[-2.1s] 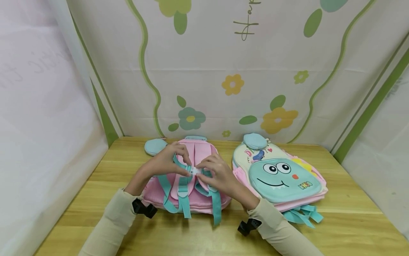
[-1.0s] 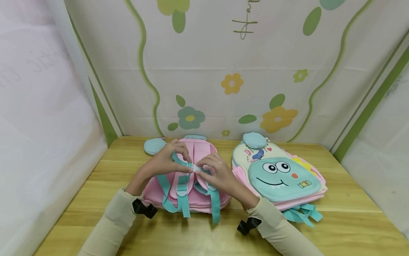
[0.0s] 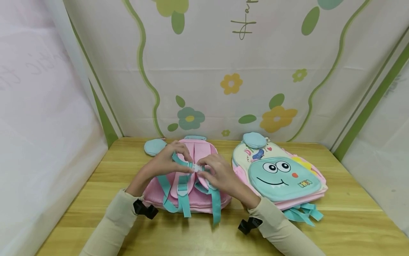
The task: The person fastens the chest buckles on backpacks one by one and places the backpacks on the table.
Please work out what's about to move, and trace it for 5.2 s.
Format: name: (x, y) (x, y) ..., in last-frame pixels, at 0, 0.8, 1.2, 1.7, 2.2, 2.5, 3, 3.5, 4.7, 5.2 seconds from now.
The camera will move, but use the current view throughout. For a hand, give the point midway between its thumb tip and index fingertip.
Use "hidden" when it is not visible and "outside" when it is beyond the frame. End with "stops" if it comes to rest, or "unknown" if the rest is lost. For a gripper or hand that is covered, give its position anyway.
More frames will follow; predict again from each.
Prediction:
left hand: (191, 169) (194, 170) (194, 170) (191, 175) (188, 181) (184, 186) (188, 184) (212, 172) (263, 186) (260, 190)
right hand: (197, 171) (197, 170) (198, 170) (196, 175) (199, 182) (199, 188) (201, 189) (220, 178) (297, 172) (311, 178)

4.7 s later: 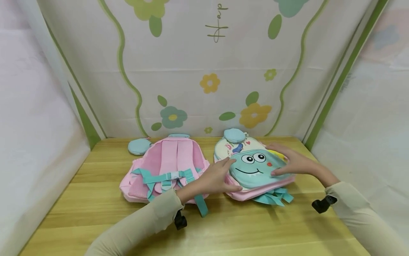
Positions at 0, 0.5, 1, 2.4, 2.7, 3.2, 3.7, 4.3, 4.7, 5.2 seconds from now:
pink backpack with teal cartoon face: (253, 166) (253, 165) (253, 164) (253, 165) (253, 165) (255, 163) (256, 162) (259, 157) (260, 154) (256, 152)
left hand: (239, 175) (238, 179) (237, 179) (238, 184) (237, 186) (237, 187) (237, 187) (241, 187) (248, 187) (250, 186)
right hand: (270, 161) (283, 166) (287, 166) (288, 167) (287, 166) (289, 163) (290, 156) (287, 144) (282, 135) (264, 132)

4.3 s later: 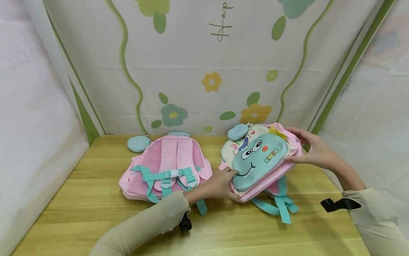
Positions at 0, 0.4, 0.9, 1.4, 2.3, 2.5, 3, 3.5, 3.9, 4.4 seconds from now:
pink backpack with teal cartoon face: (259, 158) (260, 155) (257, 153) (251, 153) (240, 154) (234, 154) (225, 154) (218, 153) (213, 155) (208, 155)
left hand: (241, 187) (247, 187) (249, 186) (243, 177) (231, 129) (228, 130) (217, 134) (203, 135) (194, 138) (185, 140)
right hand: (288, 145) (284, 137) (265, 132) (253, 133) (235, 137) (230, 138) (229, 144) (242, 144) (260, 139) (276, 136)

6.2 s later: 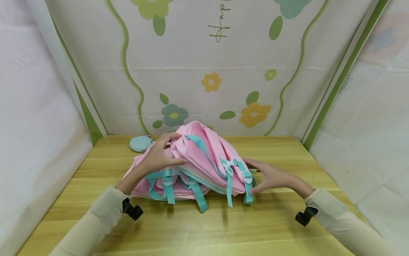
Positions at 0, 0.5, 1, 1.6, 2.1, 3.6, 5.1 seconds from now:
pink backpack with teal cartoon face: (207, 158) (221, 159) (240, 160) (253, 161) (250, 163) (247, 162) (246, 162)
left hand: (183, 150) (197, 155) (219, 162) (233, 169) (232, 173) (260, 163) (264, 174)
right hand: (245, 176) (251, 176) (269, 173) (284, 171) (283, 171) (278, 173) (276, 173)

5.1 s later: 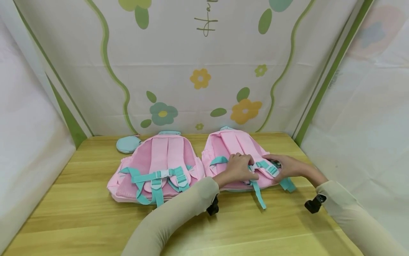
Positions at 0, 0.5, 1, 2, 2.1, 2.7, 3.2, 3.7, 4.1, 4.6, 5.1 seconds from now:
left hand: (256, 172) (255, 172) (254, 172) (252, 174) (251, 174) (243, 173) (244, 172) (240, 167) (236, 168) (234, 169) (231, 169)
right hand: (268, 171) (269, 171) (269, 170) (268, 171) (268, 171) (268, 171) (268, 171) (268, 171) (269, 171) (261, 167) (256, 168)

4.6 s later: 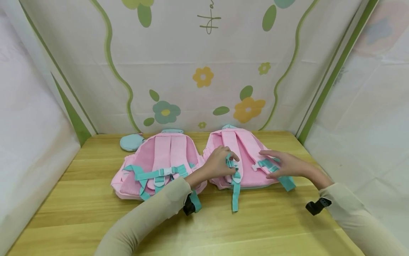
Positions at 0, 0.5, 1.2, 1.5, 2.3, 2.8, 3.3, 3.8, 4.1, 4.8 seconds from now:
left hand: (237, 168) (233, 167) (234, 166) (236, 165) (240, 162) (241, 161) stops
right hand: (264, 166) (259, 166) (259, 166) (259, 165) (257, 159) (256, 158) (254, 160) stops

